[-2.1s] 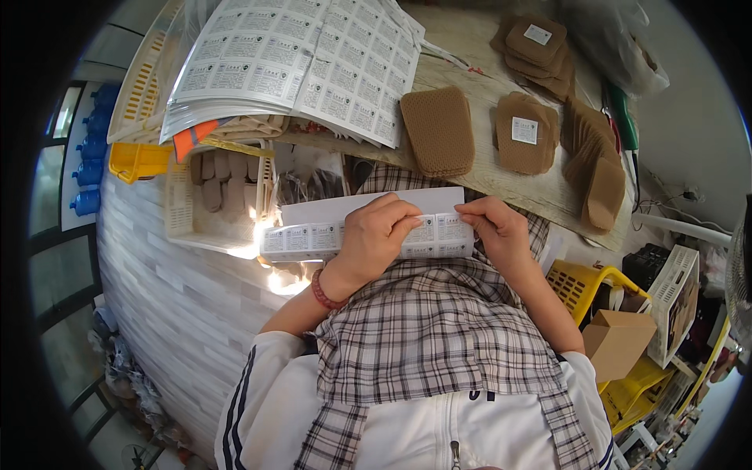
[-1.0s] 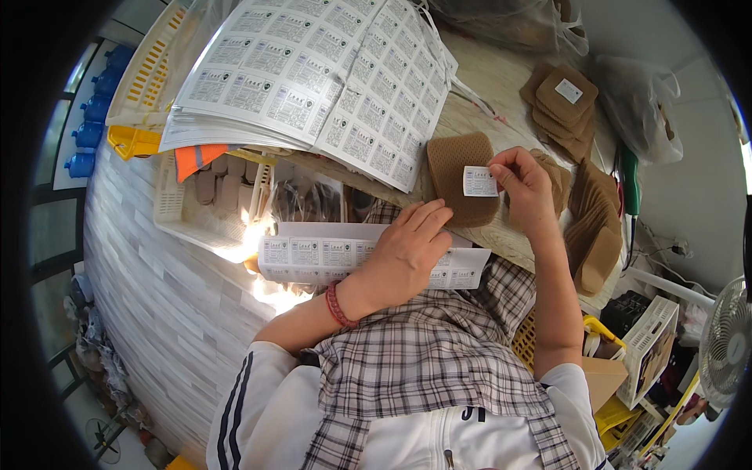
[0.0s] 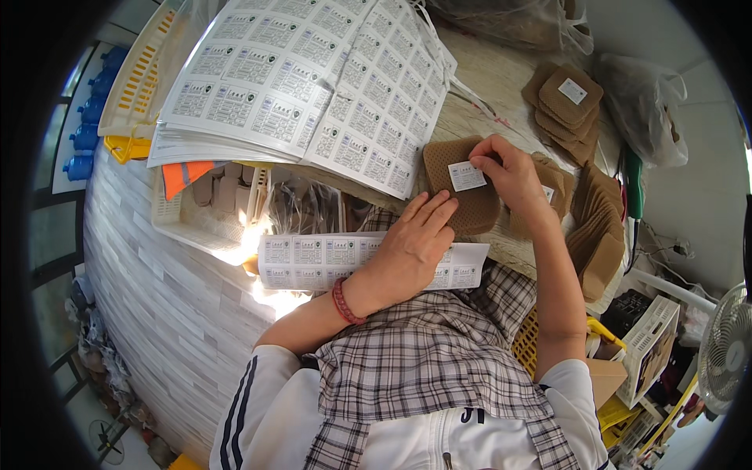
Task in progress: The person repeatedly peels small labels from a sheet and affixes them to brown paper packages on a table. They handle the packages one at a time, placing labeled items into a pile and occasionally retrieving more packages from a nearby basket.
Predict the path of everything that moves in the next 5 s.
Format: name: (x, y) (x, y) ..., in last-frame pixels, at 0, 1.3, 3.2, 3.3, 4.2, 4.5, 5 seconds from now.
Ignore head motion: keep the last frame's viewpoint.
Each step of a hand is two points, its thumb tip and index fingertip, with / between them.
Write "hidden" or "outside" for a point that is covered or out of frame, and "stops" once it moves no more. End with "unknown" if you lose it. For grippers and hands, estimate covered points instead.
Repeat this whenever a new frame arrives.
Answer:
long white strip of labels: (370, 262) (371, 260) (363, 272) (363, 272) (385, 270) (382, 258) (378, 251)
brown ribbed pad: (461, 182) (462, 181) (551, 193) stops
small white printed label: (466, 176) (467, 175) (554, 188) stops
small white printed label: hidden hidden (439, 271) (439, 271) (444, 303) (489, 186) (465, 172)
left hand: (434, 244)/(441, 239) (438, 237)/(438, 236) (436, 265)/(430, 259) (434, 265)/(429, 258) (404, 254)/(402, 254) (430, 245)/(425, 244) (428, 234)/(423, 234)
right hand: (475, 160)/(476, 156) (500, 158)/(500, 148) (456, 261)/(461, 259) (457, 261)/(462, 259) (464, 299)/(472, 302) (502, 184)/(504, 184) (474, 163)/(478, 164)

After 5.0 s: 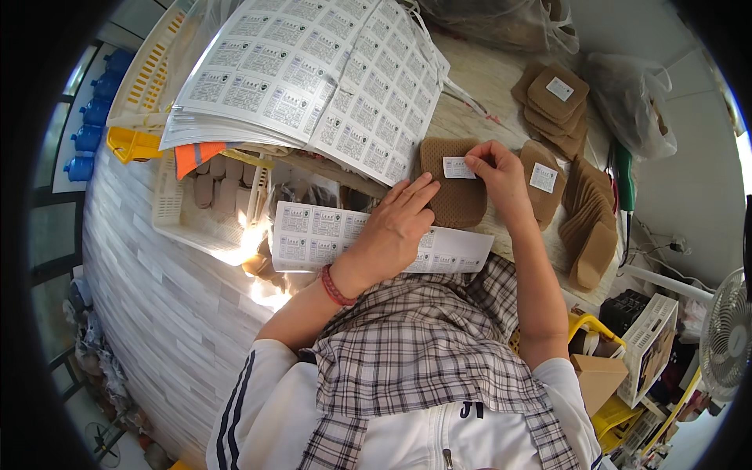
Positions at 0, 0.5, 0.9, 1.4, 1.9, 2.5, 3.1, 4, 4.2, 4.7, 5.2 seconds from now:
long white strip of labels: (376, 241) (379, 235) (380, 236) (377, 237) (383, 249) (382, 258) (393, 256) (397, 245) stops
brown ribbed pad: (454, 181) (454, 181) (454, 181) (452, 179) (536, 182) (532, 190) stops
small white printed label: (459, 168) (457, 168) (454, 170) (454, 168) (539, 176) (534, 185) stops
small white printed label: hidden hidden hidden hidden hidden (425, 248) (480, 201) (451, 177) stops
left hand: (424, 224)/(419, 225) (427, 220)/(423, 222) (423, 224)/(424, 223) (422, 223)/(422, 225) (427, 229)/(424, 227) (404, 239)/(401, 235) (414, 237)/(412, 234) (425, 232)/(423, 231) stops
right hand: (467, 158)/(471, 159) (465, 160)/(469, 159) (463, 166)/(470, 153) (477, 156)/(479, 151) (560, 177)/(573, 164) (447, 245)/(446, 240) (498, 202)/(497, 202) (466, 170)/(470, 169) (465, 171)/(469, 170) (470, 169)/(475, 147) (478, 166)/(480, 164)

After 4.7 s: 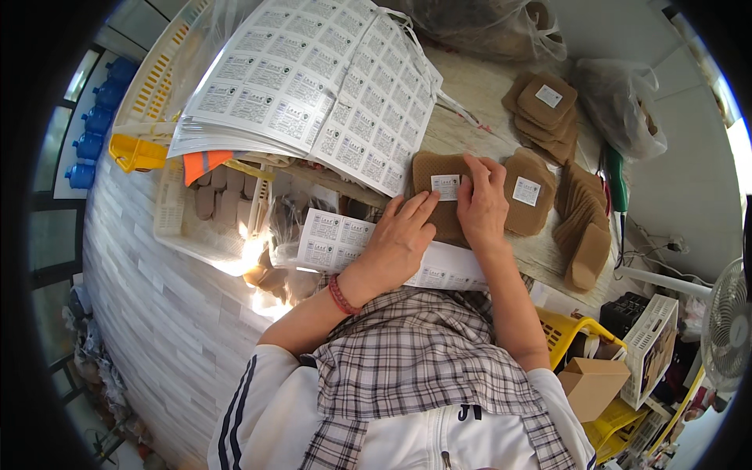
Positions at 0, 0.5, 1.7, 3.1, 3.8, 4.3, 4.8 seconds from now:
long white strip of labels: (396, 254) (400, 251) (416, 268) (422, 259) (426, 260) stops
brown ribbed pad: (443, 195) (447, 193) (517, 186) (517, 186) (517, 186) (517, 186) hidden
brown ribbed pad: hidden hidden (447, 197) (447, 197) (447, 197) (447, 194) (520, 182)
small white printed label: (445, 187) (449, 186) (520, 182) (520, 182) (520, 182) (520, 182) hidden
small white printed label: hidden hidden (424, 254) (451, 189) (450, 192) (449, 187) (526, 177)
left hand: (422, 238)/(421, 237) (424, 236)/(419, 235) (404, 247)/(403, 243) (424, 237)/(423, 235) stops
right hand: (464, 177)/(468, 156) (471, 174)/(473, 172) (446, 256)/(446, 254) (465, 182)/(468, 181) (464, 185)/(472, 165) (467, 178)/(471, 177) (550, 180)/(562, 169)

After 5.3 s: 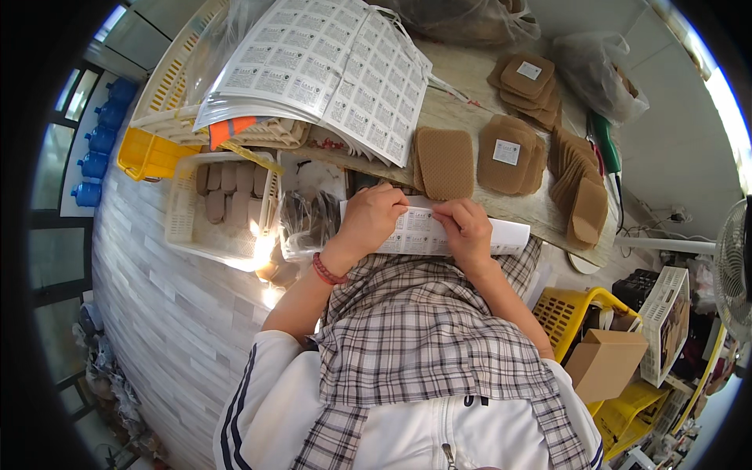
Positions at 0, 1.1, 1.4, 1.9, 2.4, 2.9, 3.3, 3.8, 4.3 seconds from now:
long white strip of labels: (430, 230) (435, 223) (436, 221) (437, 220) (438, 226) (443, 225) (445, 225) (437, 232) (435, 235)
brown ribbed pad: (445, 162) (445, 162) (445, 162) (445, 162) (445, 162) (446, 164) (510, 153) stops
small white printed label: (419, 219) (452, 157) (451, 158) (449, 156) (448, 158) (451, 158) (516, 147) stops
left hand: (405, 206)/(404, 205) (428, 195)/(427, 194) (428, 195)/(426, 193) (427, 195)/(427, 194) (427, 198)/(425, 199) (429, 196)/(425, 198) (426, 196)/(424, 197) (401, 201)/(399, 199) (409, 212)/(405, 209)
right hand: (437, 218)/(439, 209) (463, 147)/(466, 146) (462, 147)/(466, 147) (460, 148)/(463, 146) (460, 152)/(463, 137) (467, 148)/(469, 145) (529, 143)/(536, 133) (436, 215)/(436, 207) (429, 223)/(437, 210)

